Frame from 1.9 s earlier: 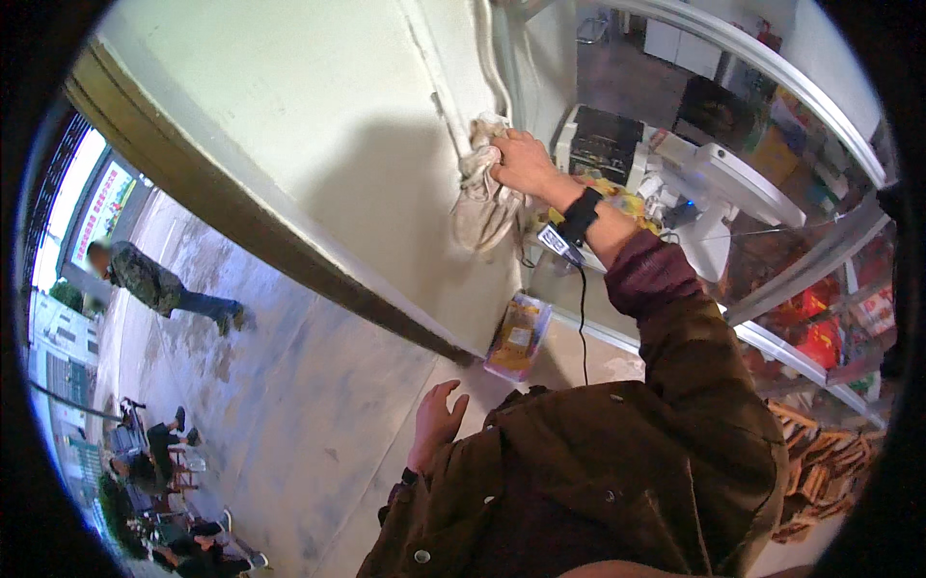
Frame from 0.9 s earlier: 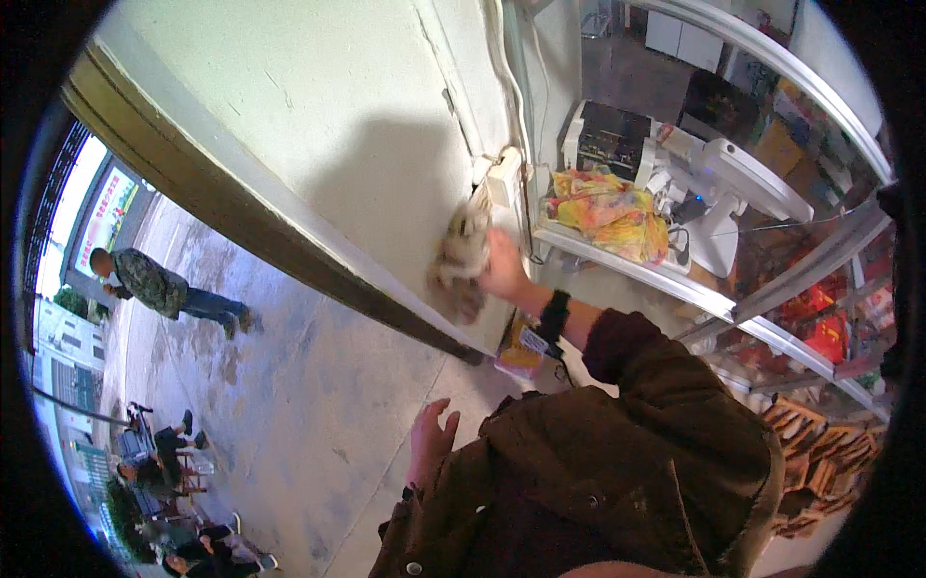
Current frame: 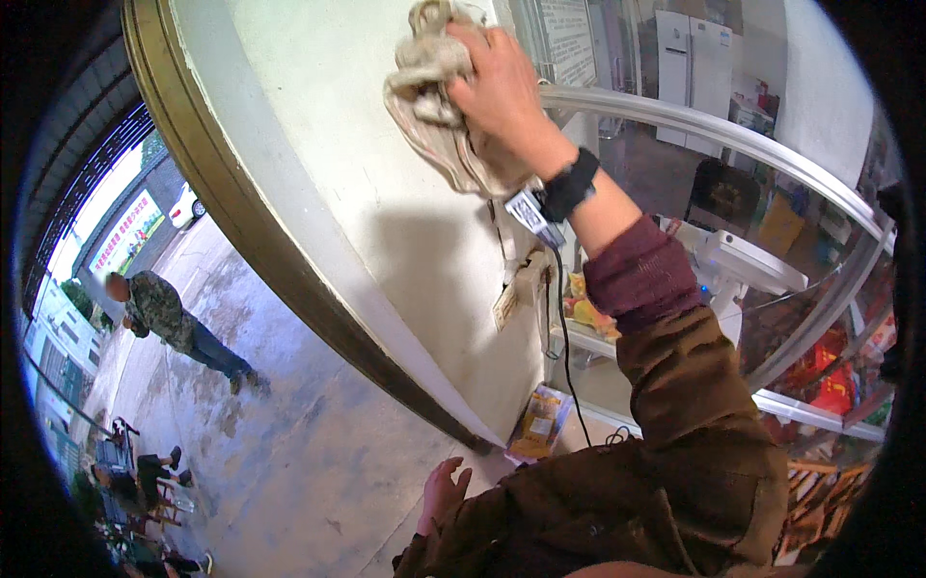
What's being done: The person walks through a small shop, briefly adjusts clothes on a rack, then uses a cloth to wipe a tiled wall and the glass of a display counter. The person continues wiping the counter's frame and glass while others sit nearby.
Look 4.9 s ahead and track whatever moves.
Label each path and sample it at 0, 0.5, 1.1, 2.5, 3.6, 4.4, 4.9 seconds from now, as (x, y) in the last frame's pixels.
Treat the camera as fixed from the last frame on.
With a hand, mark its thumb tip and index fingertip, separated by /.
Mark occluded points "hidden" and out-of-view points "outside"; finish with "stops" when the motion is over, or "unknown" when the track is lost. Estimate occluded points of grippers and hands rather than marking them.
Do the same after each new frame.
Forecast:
beige cleaning cloth: (441, 98) (536, 241) (497, 73) (577, 141) hidden (876, 251) (888, 329)
left hand: (470, 470)/(460, 461) (473, 470)/(461, 459) (461, 486)/(449, 478) (471, 443)/(468, 432) (611, 448)/(604, 436) (642, 463)/(634, 448) (638, 473)/(627, 461)
right hand: (461, 86)/(457, 39) (539, 187)/(532, 167) (506, 66)/(499, 37) (588, 92)/(571, 75) unknown

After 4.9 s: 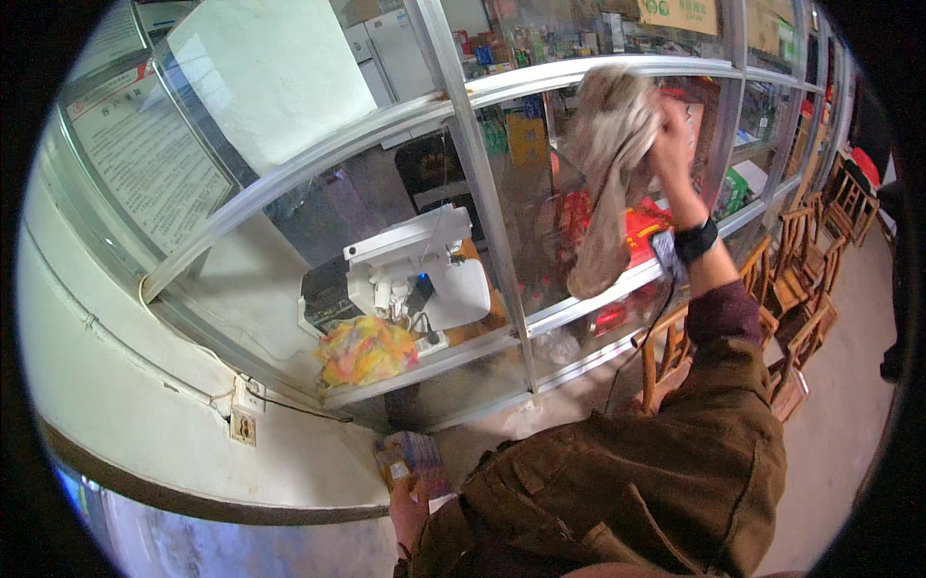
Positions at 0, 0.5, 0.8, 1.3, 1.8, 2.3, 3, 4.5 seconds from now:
beige cleaning cloth: (612, 159) (503, 157) (505, 211) (456, 211) (450, 231) (513, 365) (668, 156) (655, 150)
left hand: (424, 484)/(414, 478) (409, 346)/(392, 317) (499, 302)/(457, 246) (410, 240)/(421, 207) (428, 275)/(421, 251) (470, 367)/(474, 355) (553, 245)/(545, 216) (559, 288)/(558, 280)
right hand: (641, 118)/(645, 104) (517, 175)/(525, 158) (500, 220)/(509, 195) (483, 231)/(482, 203) (463, 257)/(459, 243) (513, 353)/(516, 345) (709, 134)/(710, 126) (668, 123)/(676, 108)

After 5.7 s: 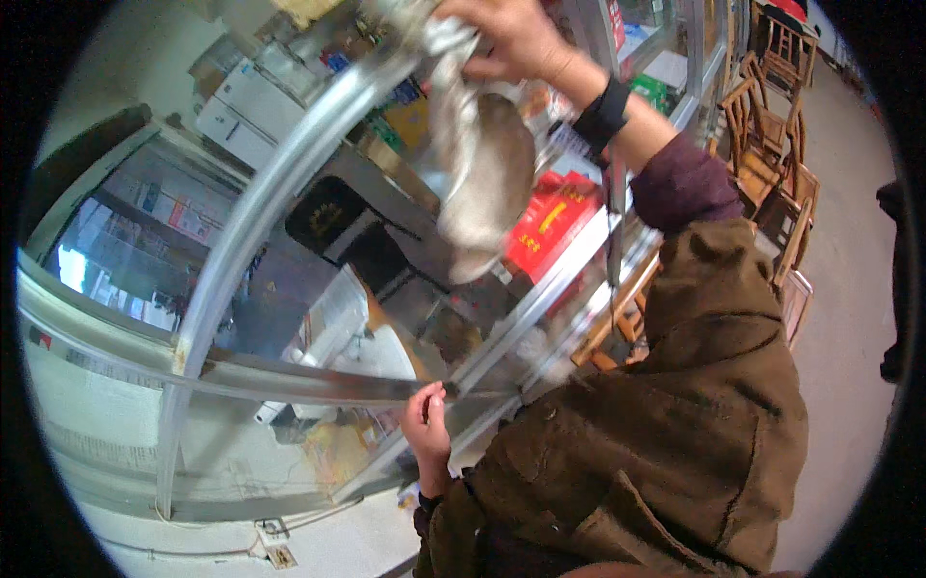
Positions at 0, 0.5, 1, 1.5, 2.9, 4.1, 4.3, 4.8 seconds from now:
beige cleaning cloth: (470, 130) (606, 92) (602, 229) (509, 333) (494, 269) outside outside outside
left hand: (434, 396)/(435, 385) (460, 392)/(461, 383) (449, 431)/(449, 423) (445, 448)/(445, 441) (449, 421)/(449, 411) (456, 402)/(458, 397) stops
right hand: (464, 57)/(438, 14) (608, 79)/(637, 63) (596, 232)/(611, 228) (502, 355)/(511, 344) (482, 331)/(484, 322) unknown

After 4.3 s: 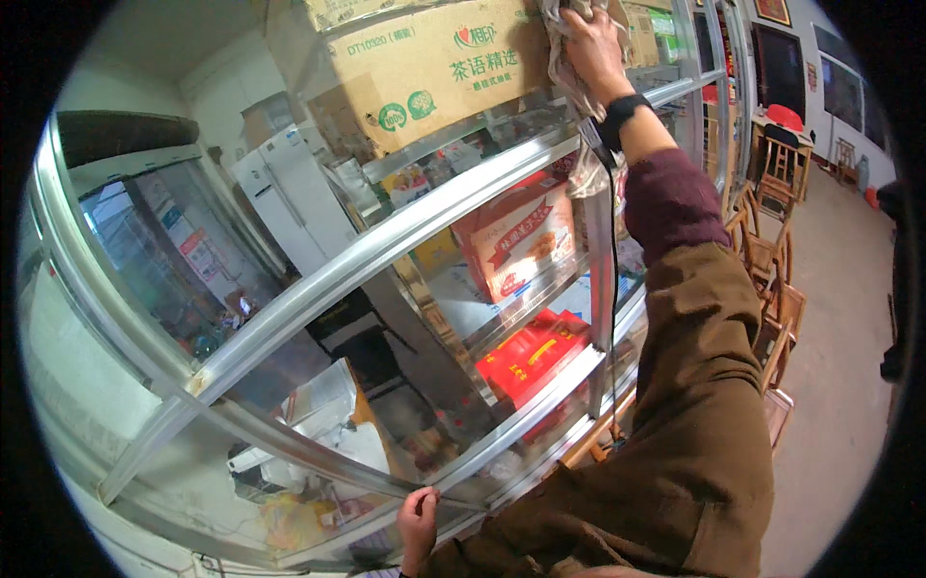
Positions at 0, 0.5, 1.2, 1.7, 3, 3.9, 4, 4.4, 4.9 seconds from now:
beige cleaning cloth: (570, 65) (618, 126) (638, 262) (493, 343) outside outside outside hidden hidden
left hand: (430, 495)/(431, 491) (431, 498)/(432, 492) (437, 510)/(435, 505) (427, 483)/(418, 472) outside outside outside unknown
right hand: (578, 40)/(567, 16) (619, 156)/(614, 129) (637, 271)/(642, 266) (478, 359)/(479, 329) outside outside outside unknown

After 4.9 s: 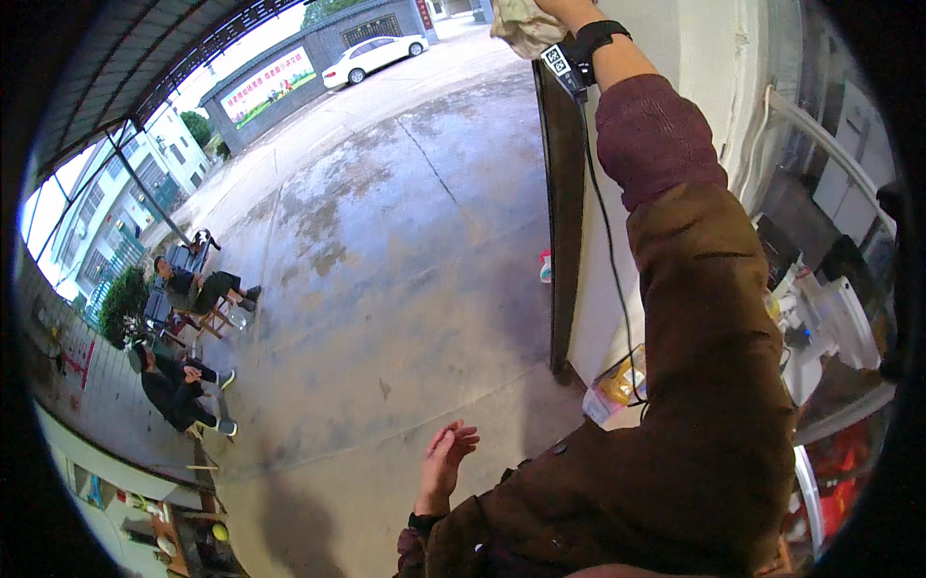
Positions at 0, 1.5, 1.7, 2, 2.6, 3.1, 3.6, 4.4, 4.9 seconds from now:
beige cleaning cloth: (524, 26) (563, 111) (570, 174) (566, 327) (432, 540) (362, 511) (364, 574) outside outside
left hand: (449, 433)/(461, 422) (466, 431)/(475, 421) (467, 438)/(476, 428) (461, 465)/(469, 455) (463, 519)/(432, 512) outside outside outside outside
right hand: outside (574, 91)/(574, 61) (573, 166)/(576, 139) (559, 325)/(558, 309) (432, 504)/(422, 509) (327, 460)/(318, 466) (351, 566)/(349, 563) outside outside

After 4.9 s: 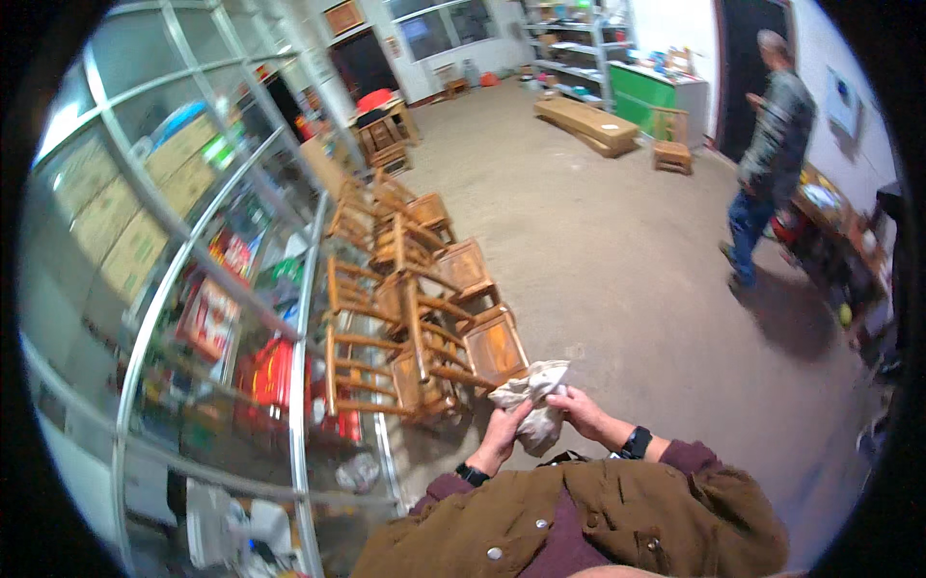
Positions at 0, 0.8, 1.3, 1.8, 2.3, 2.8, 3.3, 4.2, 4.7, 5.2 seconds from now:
beige cleaning cloth: (535, 400) (476, 496) hidden (86, 463) (84, 410) (107, 418) (127, 369) (154, 318) (137, 429) (261, 477)
left hand: (529, 401)/(529, 392) (454, 499)/(450, 496) unknown
right hand: (550, 397)/(541, 390) (574, 378)/(567, 386) (461, 483)/(462, 492) (383, 479)/(386, 486) (342, 426)/(344, 435) (330, 394)/(332, 401) (334, 385)/(334, 393) (344, 374)/(343, 381) (331, 403)/(333, 409) (355, 368)/(359, 376)

